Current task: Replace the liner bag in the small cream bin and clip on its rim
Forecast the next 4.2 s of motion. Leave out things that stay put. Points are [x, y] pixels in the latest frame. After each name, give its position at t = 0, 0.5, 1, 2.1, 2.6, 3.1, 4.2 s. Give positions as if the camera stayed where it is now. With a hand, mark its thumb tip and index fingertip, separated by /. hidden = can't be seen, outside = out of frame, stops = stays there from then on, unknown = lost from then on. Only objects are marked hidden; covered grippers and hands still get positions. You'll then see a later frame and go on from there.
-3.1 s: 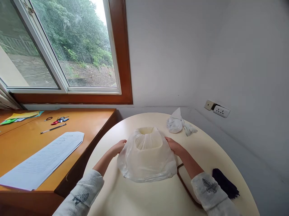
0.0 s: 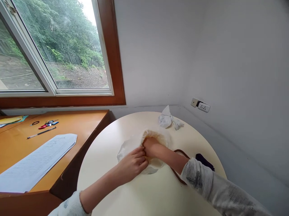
translucent white liner bag: [144, 153] [145, 155] [146, 155] [144, 156] [144, 157] [144, 158] [144, 164]
small cream bin: [154, 150] [154, 150] [154, 150] [154, 150] [154, 150] [154, 150] [144, 153]
left hand: [146, 163]/[147, 167] [149, 166]/[150, 167] [149, 165]/[145, 169] [146, 165]/[145, 168] [148, 167]/[147, 171] [145, 162]/[143, 166] [138, 162]/[130, 132]

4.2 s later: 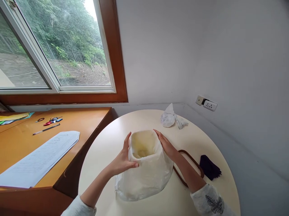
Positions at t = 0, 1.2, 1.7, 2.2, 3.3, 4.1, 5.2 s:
brown square bin rim: [188, 167] [191, 158] [190, 148] [172, 142] [151, 132] [144, 136] [145, 141]
left hand: [138, 164]/[130, 132] [134, 167]/[122, 142] [137, 173]/[142, 160] [129, 157]/[134, 149] [139, 124]/[142, 126] [135, 134]/[137, 130] [134, 141]/[137, 135]
right hand: [159, 133]/[153, 129] [189, 164]/[189, 162] [191, 159]/[191, 156] [179, 161]/[176, 155] [168, 144]/[163, 144] [161, 136]/[156, 132] [164, 141]/[155, 135]

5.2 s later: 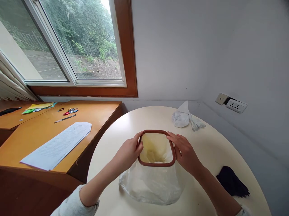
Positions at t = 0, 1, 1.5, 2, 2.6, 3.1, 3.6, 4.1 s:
translucent white liner bag: [153, 175] [152, 174] [154, 178] [157, 185] [180, 172] [186, 171] [194, 156] [206, 145]
small cream bin: [156, 160] [155, 158] [156, 159] [158, 164] [170, 155] [179, 156] [195, 144] [211, 136]
brown square bin rim: [156, 148] [156, 148] [157, 148] [158, 154] [171, 146] [178, 146] [196, 135] [213, 126]
left hand: [142, 141]/[146, 134] [152, 158]/[149, 134] [150, 155]/[150, 140] [134, 154]/[145, 151] [178, 166]/[173, 170] [170, 165]/[172, 155] [198, 150]/[197, 147] [215, 140]/[218, 137]
right hand: [177, 145]/[166, 137] [179, 166]/[169, 156] [181, 158]/[172, 147] [223, 176]/[217, 164] [226, 185]/[226, 178] [227, 186]/[225, 173] [226, 194]/[224, 183] [219, 191]/[217, 177]

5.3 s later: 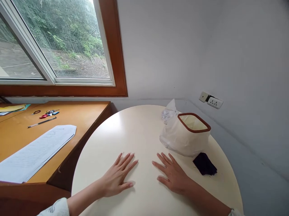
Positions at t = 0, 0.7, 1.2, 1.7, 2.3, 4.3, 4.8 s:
translucent white liner bag: [185, 138] [185, 138] [185, 138] [185, 138] [185, 138] [144, 143] hidden
small cream bin: [192, 132] [192, 132] [192, 132] [192, 132] [192, 132] [147, 138] hidden
brown square bin rim: [194, 122] [194, 122] [194, 122] [194, 122] [194, 122] [147, 131] [148, 127]
left hand: [132, 184]/[138, 162] [132, 182]/[138, 161] [132, 181]/[138, 161] [130, 179]/[137, 162] [129, 175]/[136, 162] unknown

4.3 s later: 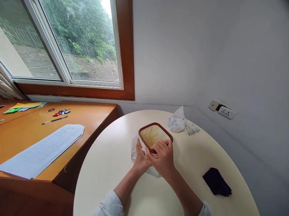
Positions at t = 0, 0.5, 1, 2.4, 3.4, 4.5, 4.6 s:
brown square bin rim: [155, 138] [157, 135] [205, 127] [203, 145] [197, 142] [197, 152] [197, 152]
right hand: [149, 147]/[153, 154] [152, 146]/[157, 155] [195, 134]/[204, 145] [202, 137]/[212, 144] [199, 138]/[206, 145] [189, 155]/[194, 158] [189, 156]/[193, 158]

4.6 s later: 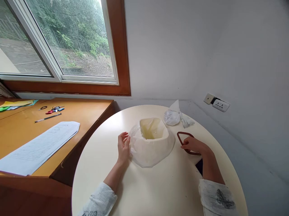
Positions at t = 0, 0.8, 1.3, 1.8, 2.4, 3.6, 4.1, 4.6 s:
translucent white liner bag: [152, 145] [150, 146] [150, 145] [149, 144] [152, 137] [150, 147] [154, 158] [153, 170]
left hand: [129, 136]/[127, 133] [131, 143]/[130, 135] [128, 139]/[128, 133] [126, 136]/[125, 134] [122, 135]/[119, 129] [91, 153]/[96, 145] [102, 188]/[109, 181] [138, 156]/[146, 159]
right hand: [182, 147]/[186, 149] [172, 139]/[172, 139] [171, 139]/[171, 141] [170, 140]/[170, 140] [184, 126]/[182, 127] [214, 154]/[212, 156] [207, 182]/[204, 181] [167, 166]/[163, 160]

